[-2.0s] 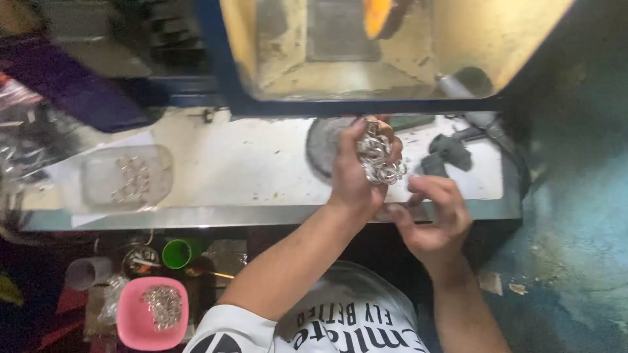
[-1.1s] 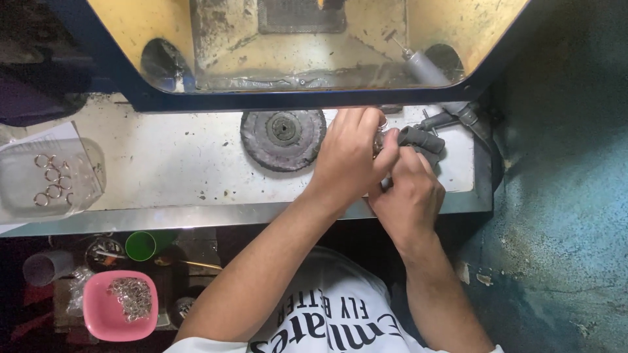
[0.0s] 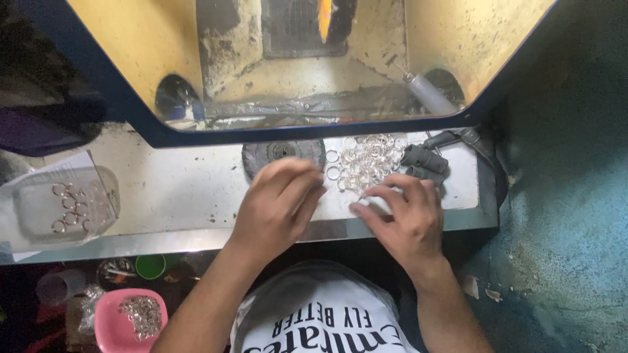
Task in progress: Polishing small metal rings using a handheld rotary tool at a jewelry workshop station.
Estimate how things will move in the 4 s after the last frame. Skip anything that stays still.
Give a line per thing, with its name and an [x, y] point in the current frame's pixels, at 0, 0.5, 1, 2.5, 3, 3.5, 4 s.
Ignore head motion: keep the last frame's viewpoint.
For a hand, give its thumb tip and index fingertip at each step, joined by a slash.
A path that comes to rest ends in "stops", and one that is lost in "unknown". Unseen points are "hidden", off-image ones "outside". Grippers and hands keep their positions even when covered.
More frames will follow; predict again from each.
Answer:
gray rotary tool handpiece: [430, 94] [430, 94] [430, 94] [430, 94] [468, 145] [461, 195] [322, 268]
dark rubber finger guard: [424, 175] [437, 186] [335, 284] [291, 296] [255, 260] [280, 324] outside
dark rubber finger guard: [425, 159] [425, 159] [425, 159] [303, 214] [260, 188] [306, 221] [342, 215]
left hand: [320, 188]/[325, 178] [281, 212]/[277, 207] [323, 268]/[359, 226] [317, 274]/[319, 209] [281, 232]/[267, 187] [313, 286]/[325, 237] [271, 311]/[328, 297]
right hand: [357, 204]/[368, 194] [417, 194]/[434, 169] [332, 284]/[343, 251] [427, 190]/[438, 173] [475, 164]/[489, 139] [469, 237]/[488, 210] [334, 279]/[349, 254]

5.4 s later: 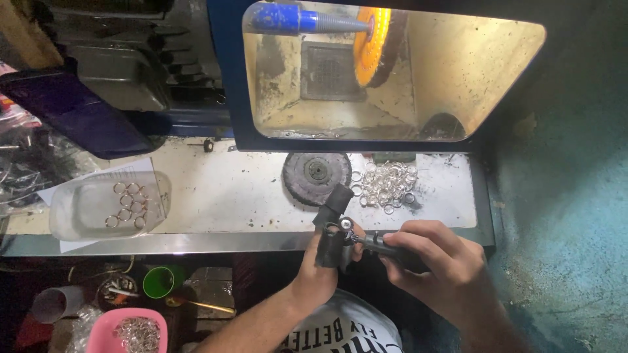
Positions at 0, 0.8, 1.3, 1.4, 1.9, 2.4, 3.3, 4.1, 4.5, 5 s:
gray rotary tool handpiece: [346, 242] [351, 228] [343, 223] [346, 224] [347, 235] [355, 242] [336, 238] [350, 237] [349, 235] [328, 227]
chuck key with dark handle: [394, 251] [385, 240] [386, 238] [380, 236] [458, 211] stops
small polishing wheel bit: hidden hidden hidden hidden hidden hidden [432, 194] [379, 228] [359, 224] [332, 206]
dark rubber finger guard: [330, 249] [335, 236] [327, 232] [330, 233] [328, 239] [341, 251] [326, 230] [338, 244] [337, 242] [313, 224]
dark rubber finger guard: [334, 205] [338, 197] [331, 193] [335, 195] [342, 199] [354, 210] [342, 193] [352, 202] [347, 199] [331, 182]
left hand: [340, 230]/[360, 249] [353, 230]/[357, 241] [350, 228]/[353, 232] [354, 226]/[357, 237] [348, 233]/[355, 252] [353, 240]/[358, 261] [349, 235]/[361, 247] [359, 247]/[359, 263] [362, 228]/[358, 261] [339, 214]/[342, 246]
right hand: [385, 255]/[391, 240] [380, 261]/[388, 247] [385, 265]/[395, 216] [383, 252]/[382, 231] [450, 210]/[460, 208] [413, 229]/[403, 221] [439, 183]/[438, 180] [381, 222]/[369, 218] [357, 225]/[348, 203] [447, 216]/[456, 201]

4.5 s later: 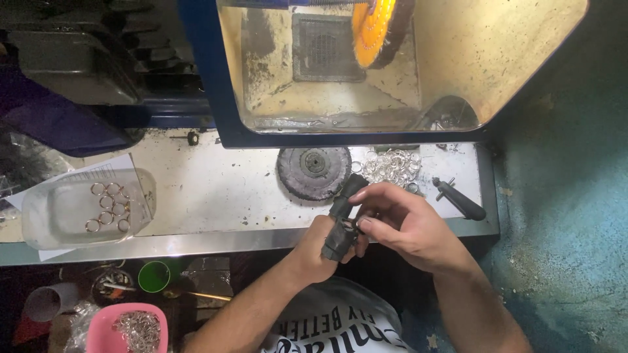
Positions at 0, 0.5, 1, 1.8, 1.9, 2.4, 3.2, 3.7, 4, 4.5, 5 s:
gray rotary tool handpiece: [351, 238] [328, 232] [331, 236] [336, 239] [336, 240] [358, 244] [372, 250] [379, 250] [364, 240] [352, 266] [396, 234]
chuck key with dark handle: [460, 201] [459, 202] [379, 238] [383, 245] [382, 246] [393, 260] [405, 269] [396, 264] [421, 232] [462, 179] [462, 179]
small polishing wheel bit: [361, 226] [332, 206] [331, 211] [339, 223] [339, 222] [360, 232] [374, 242] [382, 243] [364, 239] [334, 232] [403, 192]
dark rubber finger guard: [338, 242] [311, 226] [313, 228] [317, 238] [316, 238] [338, 249] [356, 261] [363, 261] [349, 253] [329, 266] [361, 269]
dark rubber finger guard: [347, 196] [330, 180] [333, 185] [336, 193] [337, 193] [347, 204] [360, 217] [365, 221] [362, 214] [344, 225] [371, 247]
left hand: [364, 228]/[360, 261] [340, 216]/[343, 249] [326, 209]/[347, 247] [347, 238]/[347, 251] [348, 237]/[348, 248] [357, 245]/[357, 261] [371, 247]/[387, 232] [372, 250]/[375, 243] [367, 243]/[364, 258] [329, 241]/[362, 268] [372, 278]/[358, 273]
right hand: [360, 227]/[348, 202] [452, 207]/[461, 191] [374, 245]/[381, 225] [378, 246]/[382, 235] [378, 248]/[380, 235] [377, 266]/[395, 251] [385, 273]/[400, 259] [374, 261]/[396, 255] [414, 225]/[423, 224] [342, 286]/[351, 226] [366, 262]/[366, 223]

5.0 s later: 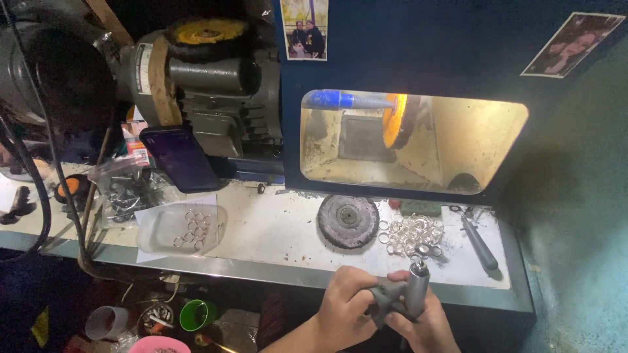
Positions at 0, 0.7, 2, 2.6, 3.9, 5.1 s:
gray rotary tool handpiece: [417, 289] [411, 283] [460, 267] stops
small polishing wheel bit: [423, 250] [427, 245] [487, 233] stops
dark rubber finger guard: [380, 310] [375, 296] [413, 284] stops
dark rubber finger guard: [390, 290] [378, 275] [421, 267] stops
left hand: [385, 305]/[373, 301] [384, 287]/[369, 275] [162, 140]/[145, 124] [177, 175]/[158, 148] [154, 183]/[129, 151] [195, 175]/[128, 138]
right hand: [387, 311]/[390, 278] [387, 291]/[384, 270] [426, 275]/[433, 264] stops

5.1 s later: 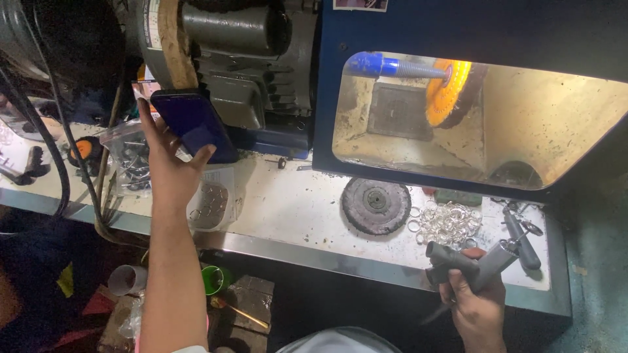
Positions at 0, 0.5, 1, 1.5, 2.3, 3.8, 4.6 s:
gray rotary tool handpiece: [494, 263] [495, 264] [494, 261] [493, 261] [494, 263] [437, 252] [438, 264]
small polishing wheel bit: [532, 227] [532, 229] [532, 226] [533, 226] [532, 228] [435, 209] [440, 225]
dark rubber finger guard: [437, 276] [437, 276] [437, 274] [437, 274] [438, 275] [406, 278] [399, 280]
dark rubber finger guard: [449, 258] [450, 258] [450, 257] [450, 256] [451, 256] [403, 262] [388, 256]
left hand: [211, 145]/[137, 101] [181, 155]/[134, 133] [214, 160]/[147, 135] [229, 146]/[144, 106] [245, 226]/[241, 214] [390, 310]/[401, 268] [391, 265]/[393, 273]
right hand: [453, 267]/[463, 256] [453, 268]/[462, 258] [452, 266]/[463, 256] [452, 266]/[463, 255] [453, 267]/[462, 257] [414, 265]/[412, 248] [414, 272]/[408, 264]

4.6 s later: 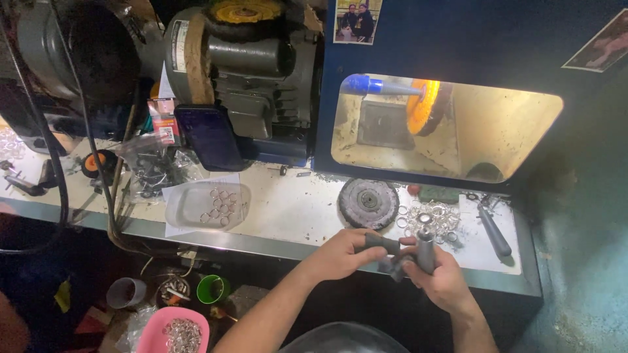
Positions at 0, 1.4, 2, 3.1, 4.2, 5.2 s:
gray rotary tool handpiece: [425, 253] [425, 251] [486, 272] [475, 238] [395, 216] [452, 219]
small polishing wheel bit: [425, 219] [432, 225] [492, 245] [457, 209] hidden hidden
dark rubber finger guard: [392, 267] [393, 251] [358, 240] [368, 244] [354, 247] [377, 247]
dark rubber finger guard: [382, 244] [384, 222] [355, 210] [362, 214] [356, 221] [372, 230]
left hand: [385, 250]/[387, 259] [399, 249]/[404, 229] [372, 233]/[375, 212] [359, 239]/[370, 212] [364, 243]/[367, 234] [367, 240]/[371, 238]
right hand: [405, 261]/[400, 255] [394, 258]/[397, 246] [460, 267]/[466, 262] [461, 239]/[473, 237] [383, 226]/[393, 215] [430, 225]/[453, 212]

